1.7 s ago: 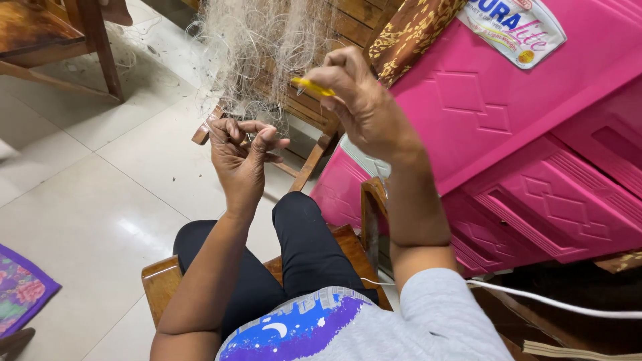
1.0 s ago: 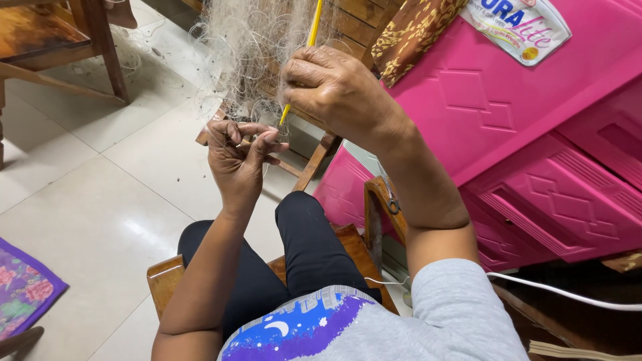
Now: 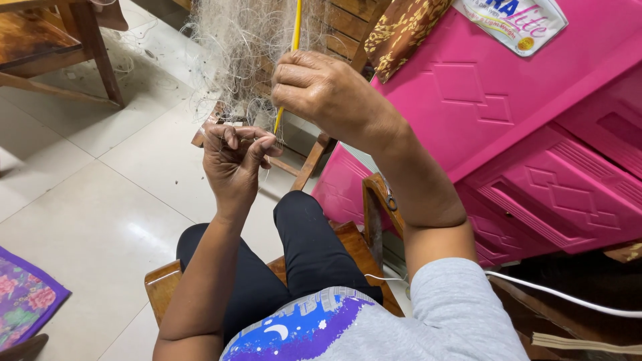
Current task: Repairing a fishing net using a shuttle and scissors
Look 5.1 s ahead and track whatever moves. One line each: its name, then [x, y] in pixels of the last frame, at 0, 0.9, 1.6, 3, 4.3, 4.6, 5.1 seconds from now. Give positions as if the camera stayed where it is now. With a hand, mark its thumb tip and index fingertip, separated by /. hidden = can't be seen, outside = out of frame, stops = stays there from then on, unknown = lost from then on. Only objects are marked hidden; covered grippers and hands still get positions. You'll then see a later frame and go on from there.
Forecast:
yellow netting shuttle: [293, 54] [281, 97] [267, 217] [299, 243] [324, 123] [324, 125] [312, 131]
left hand: [267, 136]/[234, 146] [270, 137]/[241, 143] [265, 138]/[235, 147] [272, 139]/[241, 149] [279, 144]/[248, 155] [282, 145]/[252, 155] [284, 146]/[256, 151]
right hand: [272, 94]/[283, 102] [271, 149]/[274, 152] [255, 263]/[244, 267] [271, 248]/[255, 235] [299, 119]/[292, 104] [297, 121]/[292, 107] [295, 132]/[297, 125]

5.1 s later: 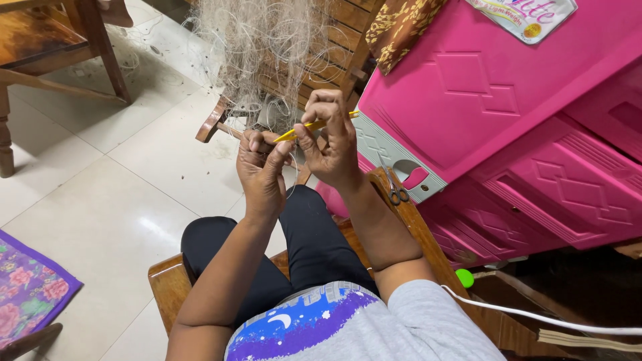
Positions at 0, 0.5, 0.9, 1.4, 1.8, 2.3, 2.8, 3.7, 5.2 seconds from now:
yellow netting shuttle: [313, 125] [353, 205] [335, 183] [345, 241] [315, 241] [306, 244] [293, 139] [288, 137] [340, 145]
translucent fishing net: [261, 55] [260, 58] [263, 62] [269, 68] [269, 66] [263, 66] [259, 64] [259, 66] [264, 63]
left hand: [287, 141]/[258, 147] [286, 138]/[255, 146] [283, 138]/[251, 146] [284, 141]/[252, 149] [274, 147]/[257, 154] [273, 148]/[247, 148] [263, 144]/[244, 151] [260, 142]/[245, 147] [269, 142]/[249, 148]
right hand: [296, 127]/[299, 120] [335, 207]/[337, 202] [320, 183]/[317, 169] [319, 231]/[309, 229] [293, 233]/[281, 228] [286, 267]/[264, 221] [301, 139]/[290, 134] [294, 134]/[288, 136] [336, 149]/[329, 150]

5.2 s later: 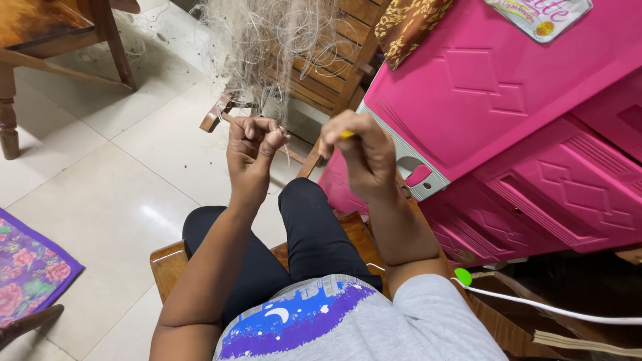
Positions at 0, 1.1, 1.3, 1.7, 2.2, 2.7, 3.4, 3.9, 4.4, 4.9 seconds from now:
yellow netting shuttle: [347, 135] [352, 147] [334, 130] [306, 97] [282, 98] [281, 108] [281, 109] [277, 111] [281, 110] [290, 101]
translucent fishing net: [273, 50] [273, 50] [268, 50] [257, 46] [263, 51] [263, 45] [264, 42] [265, 48] stops
left hand: [274, 131]/[254, 136] [279, 131]/[245, 138] [266, 127]/[241, 133] [218, 131]/[230, 125] [203, 137]/[223, 116] [215, 140]/[234, 120] [222, 141]/[257, 139] [223, 140]/[249, 128] [249, 136]/[257, 140] [210, 142]/[228, 142]
right hand: [342, 139]/[335, 140] [321, 132]/[317, 131] [313, 119]/[307, 117] [304, 106]/[286, 88] [264, 95]/[262, 111] [271, 116]/[270, 133] [274, 124]/[268, 138] [266, 130]/[262, 142] [268, 130]/[266, 140] [284, 109]/[272, 118]

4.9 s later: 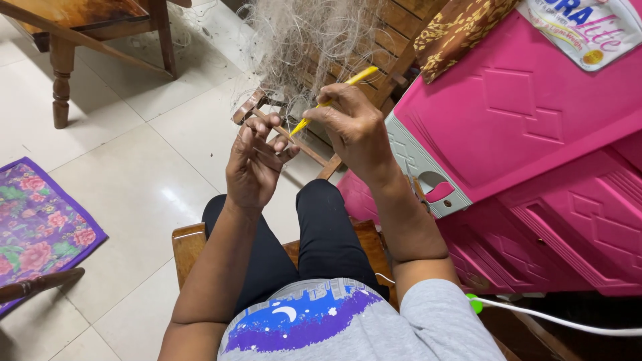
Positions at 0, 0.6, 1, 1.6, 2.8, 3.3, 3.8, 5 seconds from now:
yellow netting shuttle: [327, 101] [308, 131] [325, 131] [312, 152] [302, 93] [298, 106] [300, 110] outside
translucent fishing net: [313, 48] [308, 48] [309, 45] [311, 42] [305, 35] [308, 36] [308, 36] [291, 42]
left hand: [247, 131]/[262, 133] [262, 131]/[273, 128] [261, 127]/[272, 125] [275, 130]/[278, 133] [241, 126]/[248, 114] [250, 128]/[261, 131] [255, 129]/[262, 127] [235, 131]/[208, 133]
right hand: [321, 108]/[308, 115] [275, 143]/[273, 140] [298, 141]/[299, 140] [286, 151]/[287, 147] [292, 91]/[283, 103] [291, 104]/[282, 116] [292, 129]/[283, 132] [295, 1]/outside

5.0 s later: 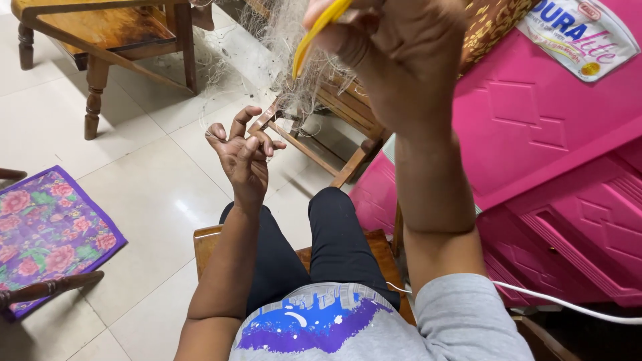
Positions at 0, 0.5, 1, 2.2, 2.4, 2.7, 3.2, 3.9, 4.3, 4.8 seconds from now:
yellow netting shuttle: [323, 22] [361, 34] [251, 43] [288, 100] [279, 129] [283, 124] [291, 130] [365, 165] [350, 201] [355, 195]
translucent fishing net: [306, 60] [312, 74] [312, 58] [331, 35] [328, 45] [326, 52] [340, 53] [333, 55] [330, 55] [333, 59]
left hand: [254, 138]/[230, 140] [259, 138]/[228, 136] [255, 129]/[217, 138] [243, 128]/[213, 137] [245, 129]/[217, 135] [248, 131]/[221, 134] [273, 132]/[242, 131] [275, 128]/[235, 127] [275, 132]/[233, 131] [251, 132]/[236, 133]
right hand: [315, 25]/[323, 17] [384, 38]/outside [366, 30]/outside [299, 92]/[287, 87] [289, 127]/[284, 121] [295, 125]/[291, 120] [298, 126]/[295, 125] [364, 163]/[363, 156] [309, 179]/[301, 169] [317, 174]/[308, 168]

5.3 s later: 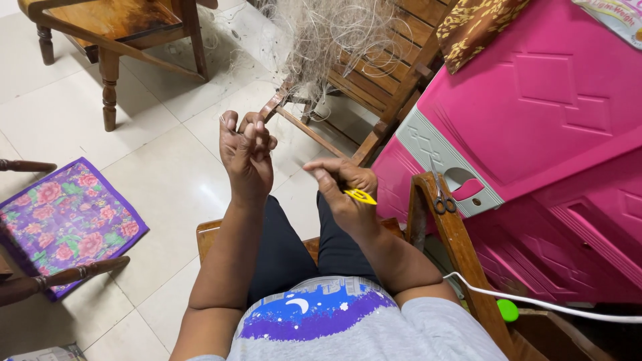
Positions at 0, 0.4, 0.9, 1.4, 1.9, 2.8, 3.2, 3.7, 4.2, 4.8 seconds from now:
yellow netting shuttle: [356, 195] [356, 197] [363, 184] [365, 171] [363, 162] [331, 133] [320, 147] [355, 210] [367, 211] [398, 183]
left hand: [252, 126]/[233, 126] [259, 128]/[240, 128] [256, 129]/[251, 127] [268, 133]/[271, 133] [294, 140]/[286, 136] [276, 134]/[276, 135] [274, 135]/[275, 138] [272, 130]/[272, 129] [287, 140]/[281, 140] [280, 142]/[276, 133]
right hand: [315, 169]/[304, 165] [312, 171]/[304, 171] [317, 153]/[307, 153] [318, 144]/[309, 144] [317, 138]/[308, 138] [283, 125]/[281, 131] [289, 124]/[291, 136] [321, 180]/[310, 177] [325, 178]/[307, 168] [347, 160]/[322, 120]

